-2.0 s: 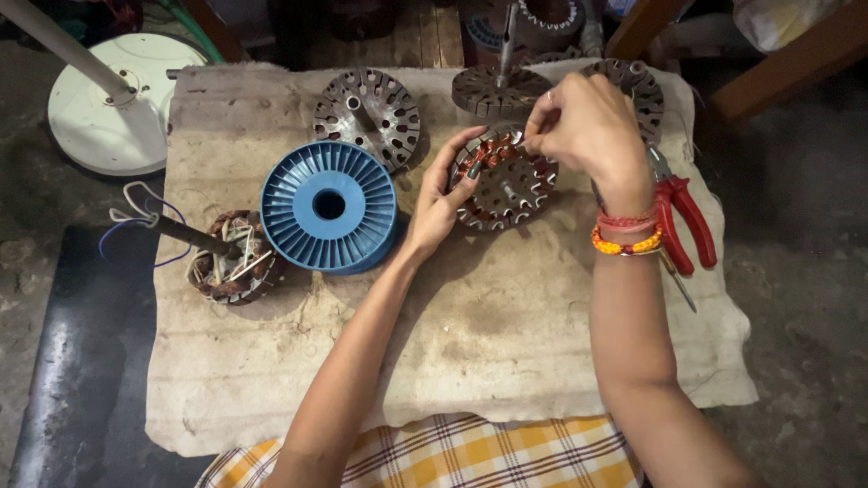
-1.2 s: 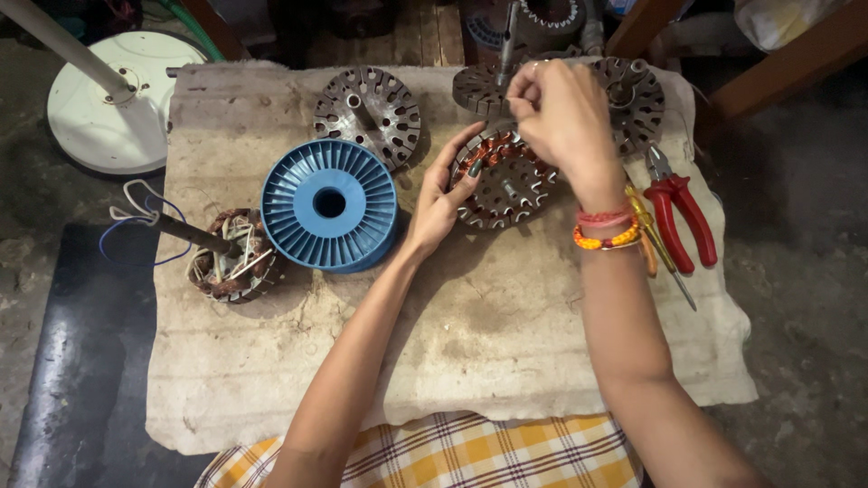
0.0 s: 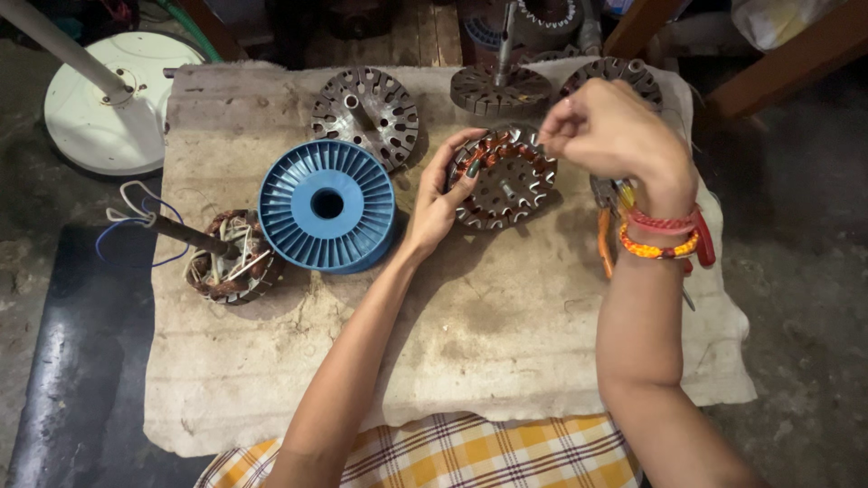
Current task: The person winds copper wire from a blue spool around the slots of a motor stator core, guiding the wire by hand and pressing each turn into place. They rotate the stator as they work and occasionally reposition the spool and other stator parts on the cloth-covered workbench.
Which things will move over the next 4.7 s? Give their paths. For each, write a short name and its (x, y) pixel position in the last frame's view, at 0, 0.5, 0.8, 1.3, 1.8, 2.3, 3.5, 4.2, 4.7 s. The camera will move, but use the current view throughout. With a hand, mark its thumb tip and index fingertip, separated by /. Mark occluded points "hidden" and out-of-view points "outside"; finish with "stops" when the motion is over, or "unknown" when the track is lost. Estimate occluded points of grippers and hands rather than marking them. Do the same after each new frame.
blue spool of copper wire: (328, 206) (328, 206) (328, 206) (328, 206) (328, 206) (328, 206) (335, 203) (339, 163) (410, 140)
stator core with bright copper coils: (502, 178) (501, 177) (502, 177) (500, 178) (494, 179) (492, 174) (475, 171) stops
left hand: (478, 176)/(478, 134) (477, 176)/(480, 134) (476, 178)/(479, 134) (479, 184)/(459, 129) (477, 177)/(458, 129) (475, 168)/(455, 123) (378, 247)/(289, 134) (405, 219)/(238, 117) (350, 179)/(371, 118)
right hand: (561, 139)/(541, 136) (617, 134)/(607, 142) (595, 153)/(602, 157) (486, 90)/(484, 94) (469, 94)/(495, 124) (463, 88)/(486, 119) (434, 122)/(448, 117) (460, 168)/(443, 151) (454, 216)/(438, 205)

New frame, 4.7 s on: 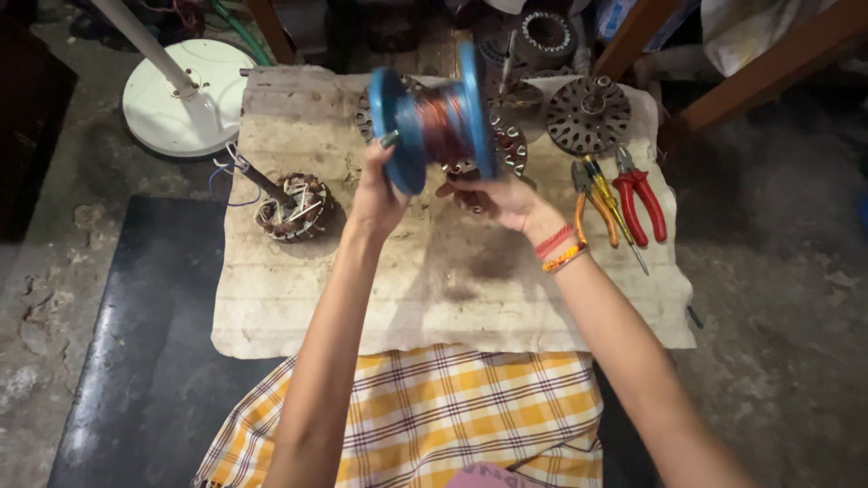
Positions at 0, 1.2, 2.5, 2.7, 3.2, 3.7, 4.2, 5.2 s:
blue spool of copper wire: (431, 122) (414, 162) (403, 171) (402, 165) (442, 220) (427, 219) (377, 163) (430, 244)
left hand: (390, 142)/(404, 107) (373, 170)/(382, 144) (420, 194)/(334, 147) (404, 192)/(339, 148) (409, 256)/(420, 151) (425, 269)/(417, 162) (400, 187)/(304, 151) (395, 285)/(423, 175)
right hand: (459, 184)/(448, 178) (437, 211)/(430, 205) (437, 220)/(432, 203) (427, 217)/(418, 219) (452, 208)/(451, 207) (451, 192)/(448, 184) (433, 223)/(419, 220) (438, 222)/(431, 213)

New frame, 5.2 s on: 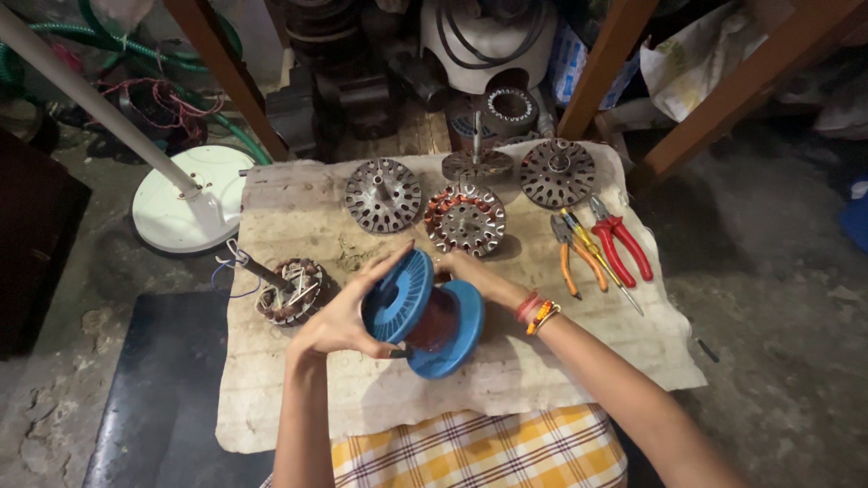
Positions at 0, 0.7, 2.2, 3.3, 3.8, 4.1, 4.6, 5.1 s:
blue spool of copper wire: (423, 312) (393, 276) (389, 276) (428, 304) (383, 257) (381, 254) (385, 258) (416, 306)
left hand: (393, 357)/(409, 249) (419, 322)/(361, 233) (422, 311)/(355, 234) (425, 344)/(400, 242) (412, 276)/(323, 249) (387, 270)/(323, 257) (346, 281)/(362, 260) (397, 337)/(396, 249)
right hand: (431, 288)/(424, 280) (433, 270)/(424, 265) (431, 270)/(425, 264) (436, 268)/(430, 263) (433, 271)/(419, 265) (432, 289)/(417, 266) (440, 288)/(425, 267) (451, 276)/(436, 259)

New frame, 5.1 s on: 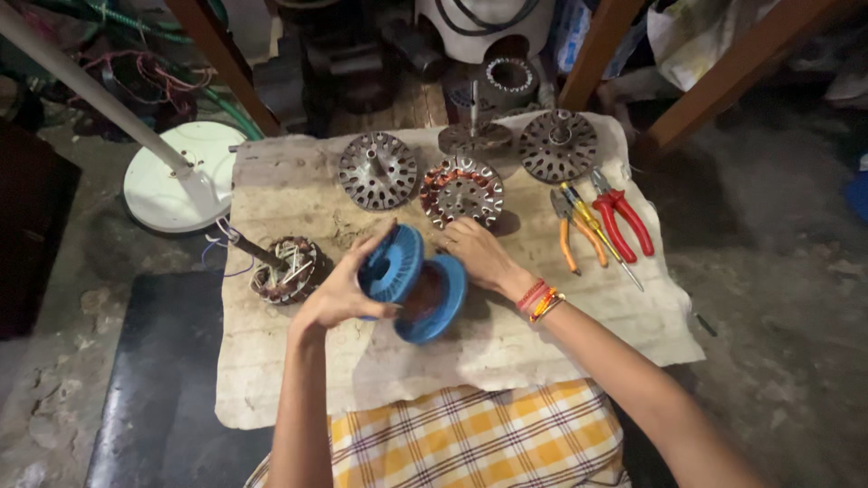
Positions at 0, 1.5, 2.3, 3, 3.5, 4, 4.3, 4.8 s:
blue spool of copper wire: (412, 283) (347, 255) stops
left hand: (393, 314)/(391, 225) (446, 210)/(428, 176) (449, 216)/(435, 192) (450, 166)/(456, 154) (440, 166)/(452, 162) (431, 165)/(442, 164) (429, 165)/(440, 162) (429, 179)/(443, 159)
right hand: (448, 253)/(433, 235) (467, 150)/(468, 148) (462, 166)/(460, 157) (470, 155)/(474, 150) (494, 144)/(485, 155) (463, 152)/(462, 149) (458, 161)/(457, 158) (434, 146)/(433, 140)

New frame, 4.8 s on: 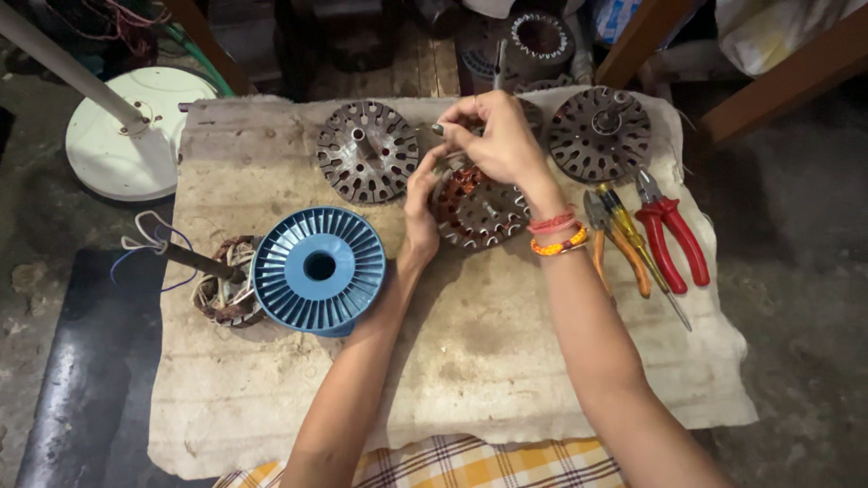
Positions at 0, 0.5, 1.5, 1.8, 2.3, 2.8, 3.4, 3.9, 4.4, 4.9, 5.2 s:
left hand: (436, 172)/(455, 145) (470, 181)/(463, 146) (472, 190)/(451, 128) (472, 190)/(463, 136) (470, 186)/(453, 141) (469, 184)/(453, 140) (470, 176)/(468, 161) (476, 181)/(461, 136) (471, 184)/(463, 150) (471, 185)/(466, 153) (475, 185)/(471, 151)
right hand: (445, 128)/(443, 119) (462, 134)/(452, 118) (471, 173)/(455, 155) (474, 155)/(465, 145) (466, 125)/(456, 117) (438, 134)/(432, 132) (430, 138)/(421, 133) (474, 146)/(466, 131) (440, 142)/(434, 140) (473, 136)/(466, 134) (466, 184)/(443, 131)

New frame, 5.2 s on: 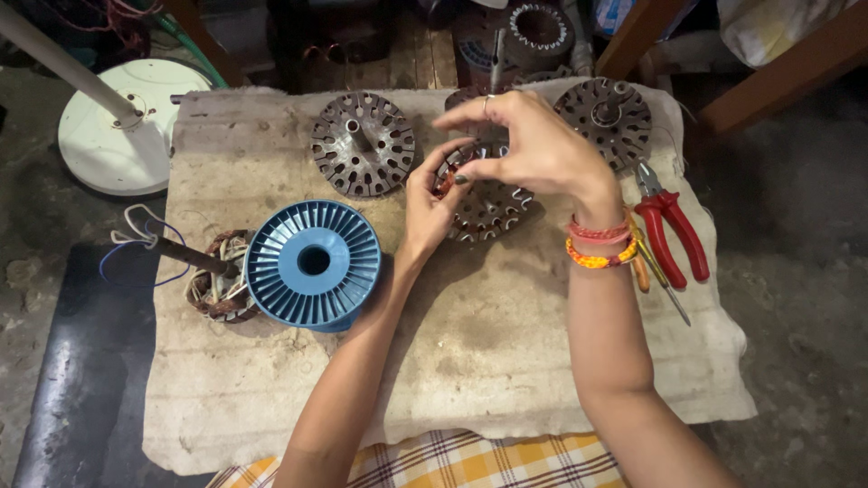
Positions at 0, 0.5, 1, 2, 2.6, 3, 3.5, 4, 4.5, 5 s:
left hand: (472, 177)/(468, 143) (471, 180)/(465, 138) (470, 177)/(462, 142) (472, 178)/(467, 142) (472, 177)/(452, 130) (470, 178)/(462, 142) (472, 177)/(467, 143) (471, 179)/(468, 143) (476, 180)/(456, 137) (469, 183)/(456, 144)
right hand: (462, 176)/(438, 121) (483, 120)/(471, 107) (439, 134)/(417, 125) (478, 160)/(467, 149) (456, 109)/(440, 101) (438, 135)/(432, 126) (459, 160)/(444, 122) (488, 138)/(476, 126) (464, 115)/(448, 109) (440, 154)/(432, 154)

